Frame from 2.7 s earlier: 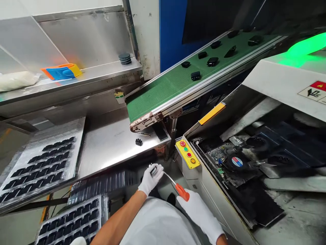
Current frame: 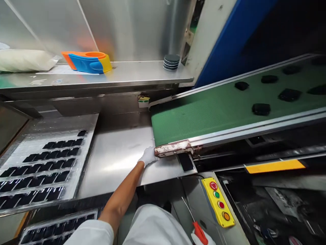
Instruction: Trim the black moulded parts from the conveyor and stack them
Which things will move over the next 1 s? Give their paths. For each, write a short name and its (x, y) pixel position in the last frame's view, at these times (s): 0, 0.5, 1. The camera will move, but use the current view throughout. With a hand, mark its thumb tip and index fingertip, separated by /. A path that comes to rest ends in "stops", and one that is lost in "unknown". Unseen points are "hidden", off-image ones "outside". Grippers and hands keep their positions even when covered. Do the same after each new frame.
orange-handled screwdriver: hidden (198, 231) (187, 223)
black moulded part: hidden (169, 195) (164, 206)

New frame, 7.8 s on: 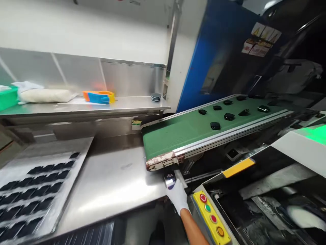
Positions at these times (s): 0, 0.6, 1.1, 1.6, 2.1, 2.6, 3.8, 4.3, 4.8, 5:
black smartphone: (170, 179) hidden hidden (177, 183) stops
cream-handled trimming knife: (148, 156) (148, 156) (148, 156) (148, 156) (148, 156) (148, 156) (148, 156) (148, 156) (137, 160) (130, 163)
black moulded part: (202, 112) (202, 112) (204, 114) (161, 150) (117, 173) (111, 173) (120, 174) (114, 182) (114, 179) (114, 184)
black moulded part: (215, 126) (215, 126) (208, 126) (174, 148) (129, 161) (119, 155) (135, 169) (126, 177) stops
right hand: (171, 187)/(173, 183) (222, 130)/(224, 130) (211, 124)/(210, 123) (174, 147)/(172, 149) (127, 161)/(122, 156) (127, 153)/(113, 149) (133, 173)/(133, 169) unknown

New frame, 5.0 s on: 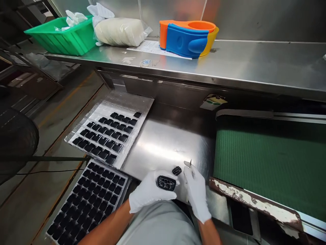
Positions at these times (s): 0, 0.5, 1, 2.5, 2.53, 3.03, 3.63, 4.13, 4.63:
cream-handled trimming knife: (192, 168) (189, 201) (190, 203) (194, 199) (197, 200) (199, 203) (204, 178) hidden hidden
black moulded part: (166, 183) (180, 198) (185, 203) (180, 190) (176, 186) (158, 177) (165, 169) (181, 163) hidden
black moulded part: (177, 170) (177, 170) (177, 170) (177, 170) (177, 170) (177, 170) (177, 170) (187, 167) hidden
left hand: (177, 199)/(177, 182) (184, 223)/(182, 195) (190, 230)/(185, 201) (184, 201)/(181, 183) (181, 195)/(177, 179) (160, 174)/(160, 169) (164, 174)/(167, 162) (176, 168)/(179, 156) outside
right hand: (189, 168)/(185, 165) (210, 209)/(192, 199) (203, 210)/(196, 205) (210, 203)/(195, 198) (209, 201)/(194, 197) (205, 205)/(194, 183) (187, 178)/(188, 164) (187, 173)/(189, 165) unknown

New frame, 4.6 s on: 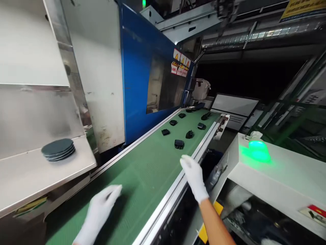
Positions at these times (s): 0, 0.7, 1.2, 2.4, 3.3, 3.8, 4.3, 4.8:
black moulded part: (166, 132) (158, 138) outside hidden hidden hidden hidden hidden
black moulded part: (179, 144) (167, 147) outside hidden hidden hidden hidden hidden
left hand: (133, 176)/(132, 181) (165, 141)/(162, 140) outside unknown
right hand: (177, 163)/(176, 162) (167, 150)/(168, 147) outside unknown

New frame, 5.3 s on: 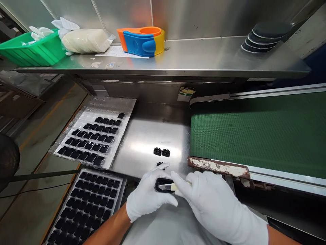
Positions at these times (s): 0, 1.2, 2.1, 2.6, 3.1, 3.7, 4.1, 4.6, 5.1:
cream-handled trimming knife: (172, 187) (188, 165) stops
black moulded part: (165, 185) (145, 165) (153, 161) (158, 155) hidden hidden hidden hidden (149, 151)
black moulded part: (160, 164) hidden (169, 163) (167, 157) hidden hidden hidden hidden (156, 154)
black moulded part: hidden hidden hidden outside outside outside outside (181, 167) (155, 195)
black moulded part: hidden hidden hidden hidden hidden hidden outside (205, 171) (182, 205)
left hand: (179, 205)/(174, 181) (152, 171)/(151, 158) (154, 164)/(153, 155) (160, 157)/(158, 150) unknown

